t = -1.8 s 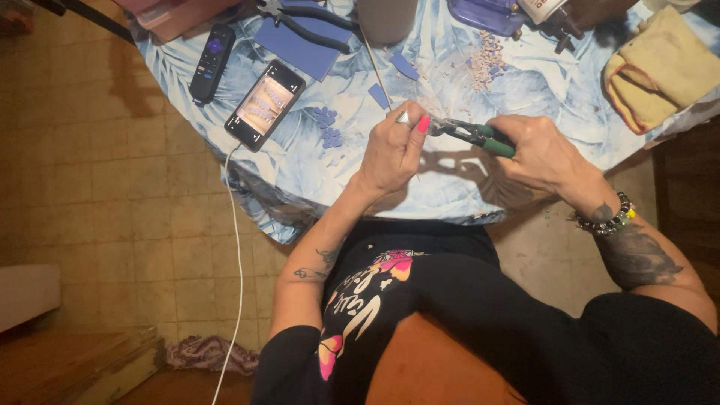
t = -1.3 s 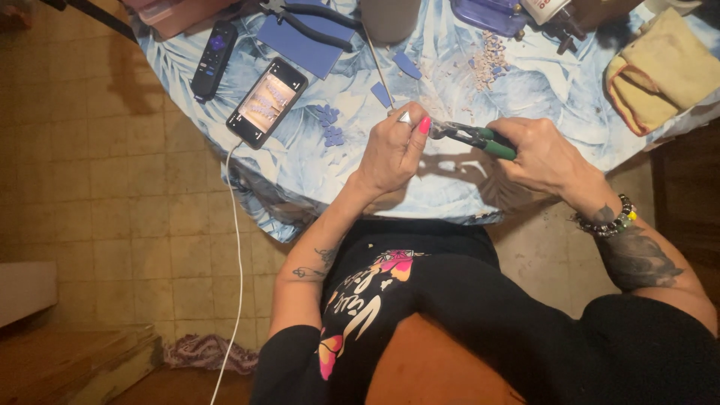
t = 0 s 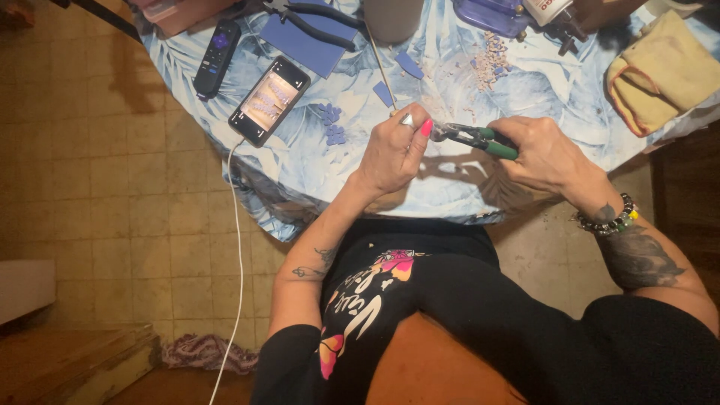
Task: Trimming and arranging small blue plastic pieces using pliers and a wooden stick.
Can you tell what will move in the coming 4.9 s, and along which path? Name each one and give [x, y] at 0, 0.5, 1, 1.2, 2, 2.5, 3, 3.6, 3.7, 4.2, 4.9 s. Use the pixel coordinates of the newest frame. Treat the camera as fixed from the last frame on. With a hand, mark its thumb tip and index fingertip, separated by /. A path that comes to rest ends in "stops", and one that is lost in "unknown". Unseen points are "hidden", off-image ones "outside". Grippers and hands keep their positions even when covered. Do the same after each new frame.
right hand: [497, 155]/[487, 133] [495, 156]/[484, 133] [488, 152]/[484, 136] [490, 151]/[486, 135] [492, 154]/[487, 137] [493, 152]/[490, 135] [490, 153]/[488, 137] [494, 153]/[497, 140] [496, 152]/[502, 139] [513, 147]/[504, 134] [495, 150]/[508, 140]

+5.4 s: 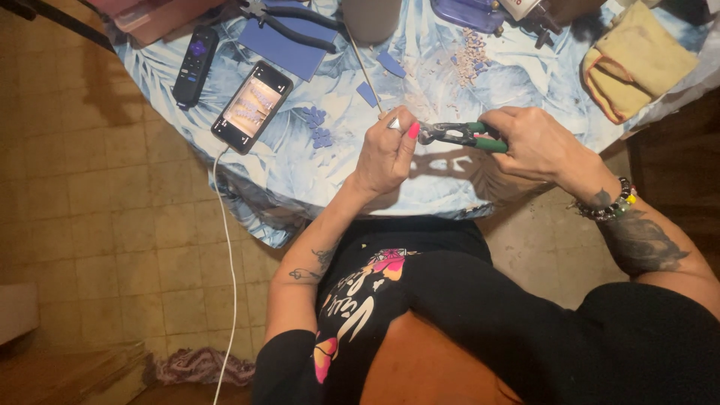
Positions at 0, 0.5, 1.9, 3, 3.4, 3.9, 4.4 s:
green-handled nipper pliers: [467, 135] [468, 135] [468, 134] [501, 100] [494, 90] stops
small trimmed blue piece: [421, 129] [421, 129] [421, 126] hidden hidden [373, 125] [370, 123]
left hand: [414, 125]/[414, 138] [413, 125]/[415, 139] [414, 122]/[417, 136] [402, 127]/[406, 144] [376, 125]/[389, 139] [351, 129]/[373, 127] [360, 146]/[371, 136]
right hand: [479, 142]/[488, 132] [480, 143]/[488, 135] [483, 149]/[494, 140] [478, 121]/[514, 90] [389, 140]/[381, 125] [377, 134]/[375, 119] [375, 124]/[370, 117]

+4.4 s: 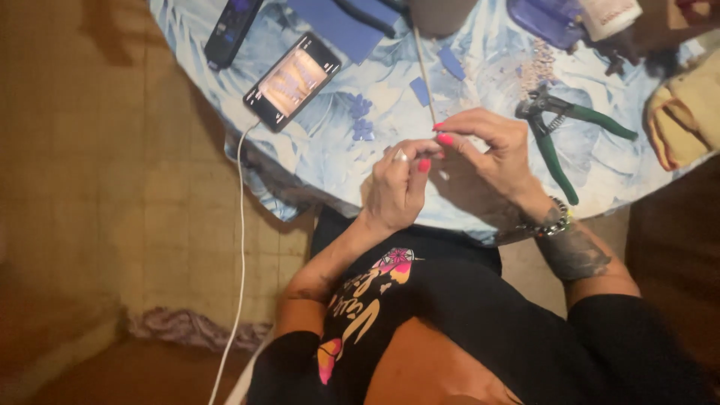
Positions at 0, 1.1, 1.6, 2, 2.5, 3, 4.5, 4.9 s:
small trimmed blue piece: [436, 134] [390, 112] [370, 115] [372, 115] [370, 115] [368, 117] [363, 112] [363, 115]
long thin wooden stick: [425, 72] [425, 72] [425, 72] [425, 72] [425, 72] [425, 72] [512, 97] [512, 112]
left hand: [427, 159]/[436, 148] [361, 162]/[356, 152] [357, 161]/[350, 149] [358, 161]/[353, 149] [353, 160]/[349, 149] [351, 160]/[348, 149] [339, 128]/[341, 120] [342, 135]/[344, 115]
right hand: [442, 135]/[439, 128] [394, 114]/[399, 108] [375, 114]/[380, 111] [376, 116]/[382, 112] [374, 116]/[379, 113] [376, 118]/[378, 115] [411, 99]/[402, 108] [414, 104]/[407, 113]

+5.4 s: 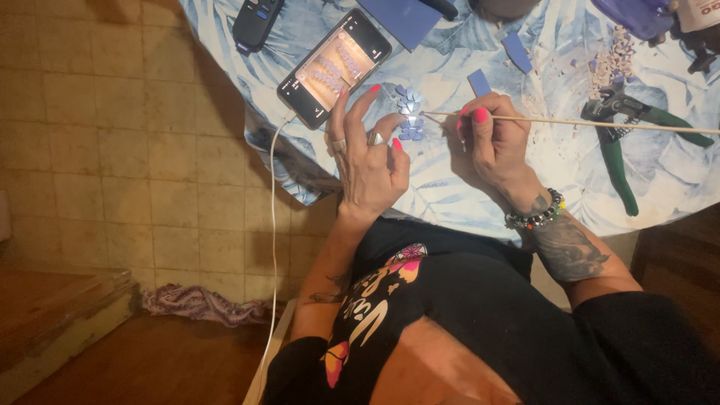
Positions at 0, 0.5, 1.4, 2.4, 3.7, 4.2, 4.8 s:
left hand: [395, 146]/[402, 121] [398, 150]/[408, 113] [424, 146]/[431, 125] [380, 148]/[391, 113] [379, 144]/[391, 119] stops

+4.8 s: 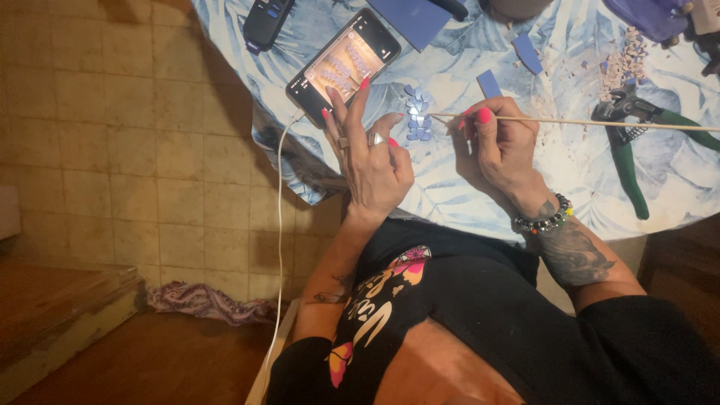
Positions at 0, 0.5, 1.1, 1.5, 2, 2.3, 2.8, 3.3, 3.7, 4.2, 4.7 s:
long thin wooden stick: [591, 123] [589, 123] [593, 116] [588, 121] [587, 125] [586, 124] [594, 126] [573, 134] [615, 68] [601, 81] [598, 87]
left hand: [390, 145]/[400, 118] [394, 149]/[403, 116] [419, 150]/[395, 99] [418, 155]/[395, 100] [411, 156]/[395, 101] [411, 156]/[396, 101] [410, 152]/[398, 118] [379, 150]/[374, 135] [394, 133]/[405, 115] [394, 130]/[408, 108] [394, 131]/[409, 105]
right hand: [481, 111]/[468, 116] [478, 111]/[465, 117] [492, 114]/[480, 124] [476, 130]/[465, 139] [474, 134]/[461, 137] [474, 132]/[461, 137] [489, 119]/[471, 122] [485, 119]/[476, 115] [476, 85]/[460, 86] [452, 95]/[441, 100] [451, 98]/[439, 105]

